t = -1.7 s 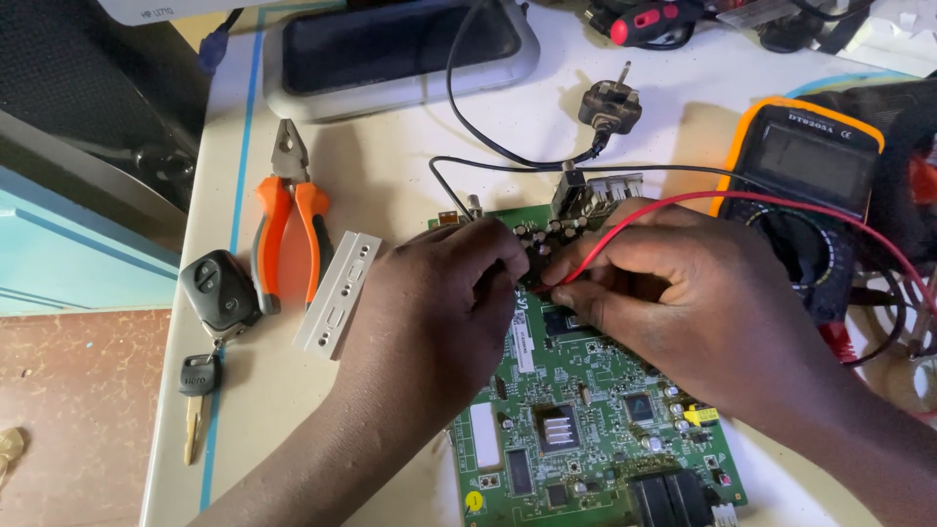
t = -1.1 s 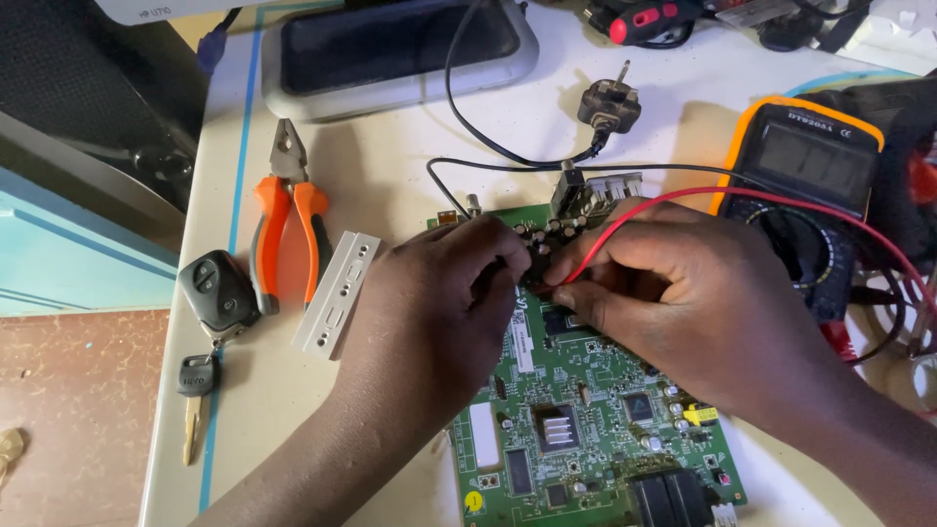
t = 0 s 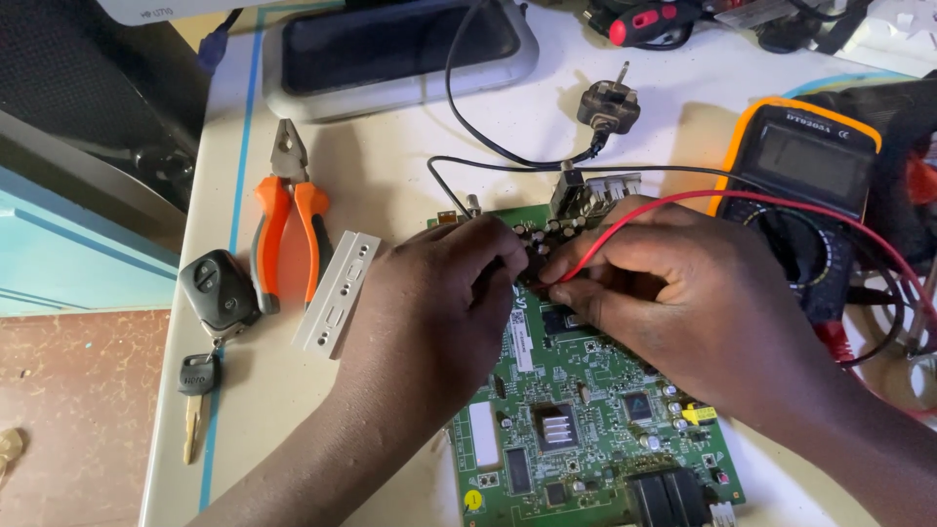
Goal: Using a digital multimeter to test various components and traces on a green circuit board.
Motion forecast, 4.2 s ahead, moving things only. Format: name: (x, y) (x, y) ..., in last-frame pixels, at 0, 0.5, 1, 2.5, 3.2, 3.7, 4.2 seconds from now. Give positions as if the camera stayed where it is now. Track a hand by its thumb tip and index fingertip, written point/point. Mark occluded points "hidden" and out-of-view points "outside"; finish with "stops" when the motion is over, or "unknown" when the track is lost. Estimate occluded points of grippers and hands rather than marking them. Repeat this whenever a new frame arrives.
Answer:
red multimeter test lead: (571, 274) (572, 274) (592, 265) (606, 330) stops
black multimeter test lead: (467, 214) (468, 213) (478, 216) (497, 246) (500, 253) stops
left hand: (499, 280)/(507, 282) (498, 280)/(510, 280) (531, 303)/(543, 304) (524, 327)/(537, 331) (535, 330)/(538, 334) stops
right hand: (552, 296)/(553, 280) (553, 295)/(579, 299) (602, 264)/(587, 250) (590, 348)/(586, 333) (598, 354)/(591, 334) (594, 357)/(588, 339) (592, 358)/(588, 343)

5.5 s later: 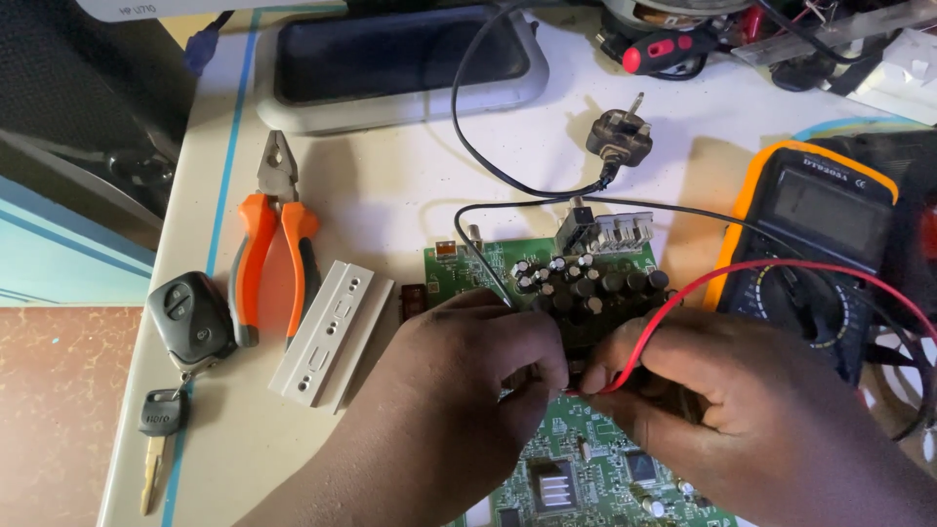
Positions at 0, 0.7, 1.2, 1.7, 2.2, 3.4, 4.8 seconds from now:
red multimeter test lead: (615, 385) (613, 388) (611, 389) (611, 390) (602, 425) (603, 427) (603, 435)
black multimeter test lead: (508, 302) (508, 301) (509, 303) (509, 304) (513, 312) (514, 315) (517, 322)
left hand: (537, 392)/(548, 397) (535, 393)/(549, 399) (537, 395)/(546, 400) (533, 397)/(544, 409) (516, 411)/(535, 428) (525, 420)/(546, 434) (520, 431)/(546, 442)
right hand: (600, 410)/(591, 392) (596, 409)/(589, 390) (598, 410)/(590, 387) (601, 411)/(591, 392) (587, 439)/(574, 427) (585, 443)/(579, 429) (583, 446)/(576, 439)

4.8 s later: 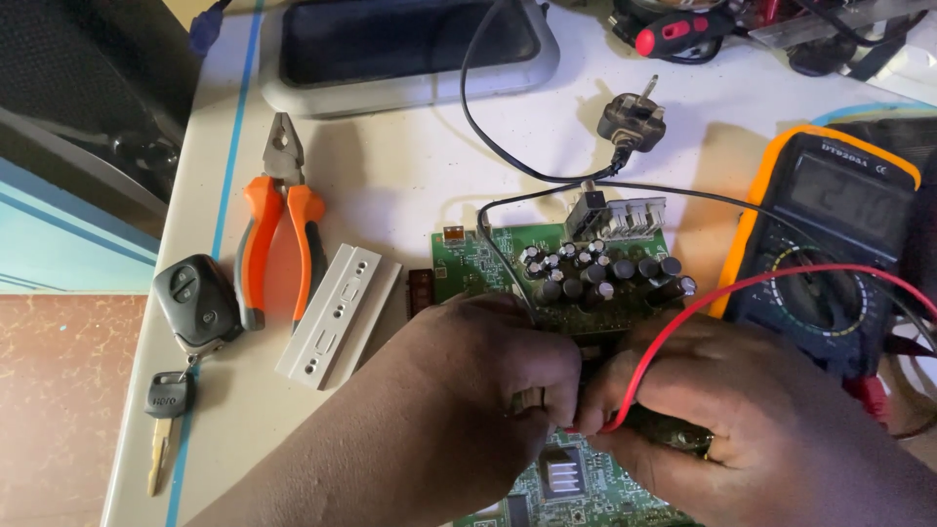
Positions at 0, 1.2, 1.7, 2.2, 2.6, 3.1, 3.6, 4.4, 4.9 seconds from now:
red multimeter test lead: (615, 423) (604, 428) (598, 430) stops
left hand: (531, 418)/(558, 428) (507, 409)/(543, 450) (515, 407)/(542, 450) (524, 405)/(542, 449) (525, 408)/(536, 445) (517, 401)/(538, 444) (517, 408)/(540, 450) stops
right hand: (594, 433)/(587, 427) (574, 438)/(569, 431) (564, 439)/(561, 429) stops

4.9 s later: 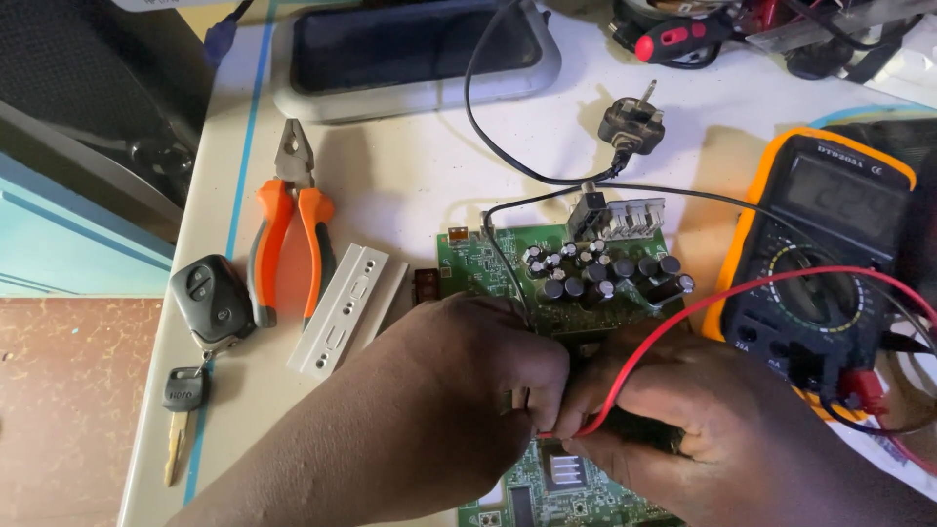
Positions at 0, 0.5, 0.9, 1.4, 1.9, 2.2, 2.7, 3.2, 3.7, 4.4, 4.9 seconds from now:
red multimeter test lead: (593, 426) (621, 386) (642, 317) (732, 339) outside (857, 429) (637, 337) (651, 414) (650, 460) (618, 430) (618, 433)
black multimeter test lead: (527, 313) (523, 315) (461, 248) (496, 385) (536, 506) (458, 404) (489, 313) (492, 357) (481, 349) (528, 395) (528, 397)
green circuit board: (556, 439) (556, 439) (556, 439) (556, 439) (556, 439) (556, 439) (556, 439) (599, 496) stops
left hand: (517, 407)/(542, 447) (511, 364)/(542, 358) (461, 296)/(498, 279) (509, 447)/(531, 422) outside/(544, 511) (490, 449)/(514, 446) (478, 329)/(478, 345) (507, 406)/(494, 418) (489, 402)/(486, 427) (506, 399)/(498, 419) (511, 402)/(502, 418)
right hand: (562, 436)/(561, 431) (602, 399)/(599, 395) (622, 344)/(613, 324) (636, 376)/(584, 339) outside/(583, 517) (757, 420)/(719, 395) (611, 352)/(601, 338) (637, 438)/(609, 414) (630, 456)/(604, 423) (613, 447)/(599, 418) (608, 451)/(583, 409)

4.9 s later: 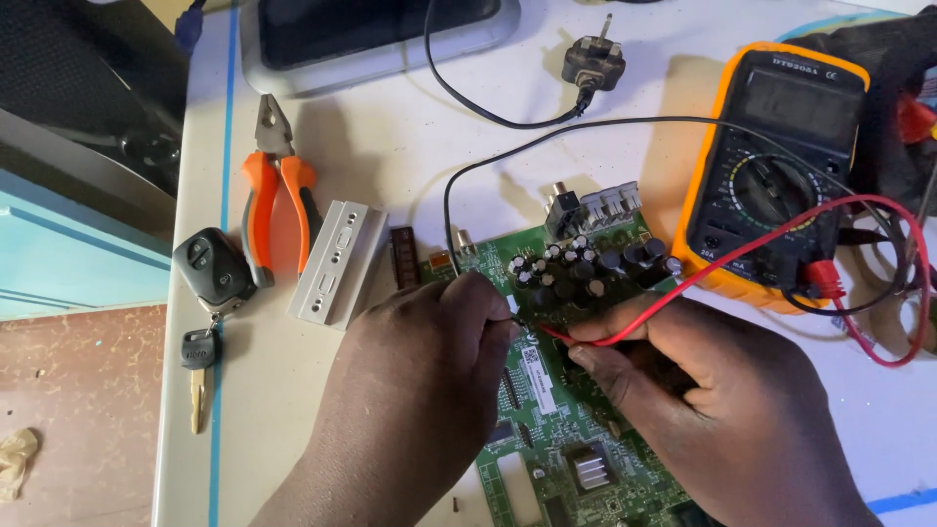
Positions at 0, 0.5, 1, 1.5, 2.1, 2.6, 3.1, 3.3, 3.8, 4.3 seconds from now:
red multimeter test lead: (597, 341) (593, 346) (611, 337) (639, 334) (627, 342) (623, 343) (623, 343) (623, 341) (623, 338) (698, 311)
black multimeter test lead: (512, 319) (512, 319) (505, 318) (524, 324) (532, 328) (533, 331) (533, 330) (534, 330) (535, 332) (446, 246)
left hand: (497, 325)/(490, 341) (497, 329)/(490, 338) (496, 325)/(488, 340) (524, 326)/(517, 339) (521, 331)/(512, 347) (528, 331)/(514, 350) (531, 332)/(516, 348) (531, 332)/(515, 348) (527, 331)/(516, 347) (446, 276)/(462, 261)
right hand: (588, 357)/(564, 326) (588, 359)/(573, 333) (603, 350)/(597, 333) (629, 343)/(630, 332) (621, 361)/(611, 346) (619, 366)/(606, 351) (624, 369)/(606, 352) (625, 367)/(606, 349) (619, 361)/(608, 345) (694, 312)/(695, 270)

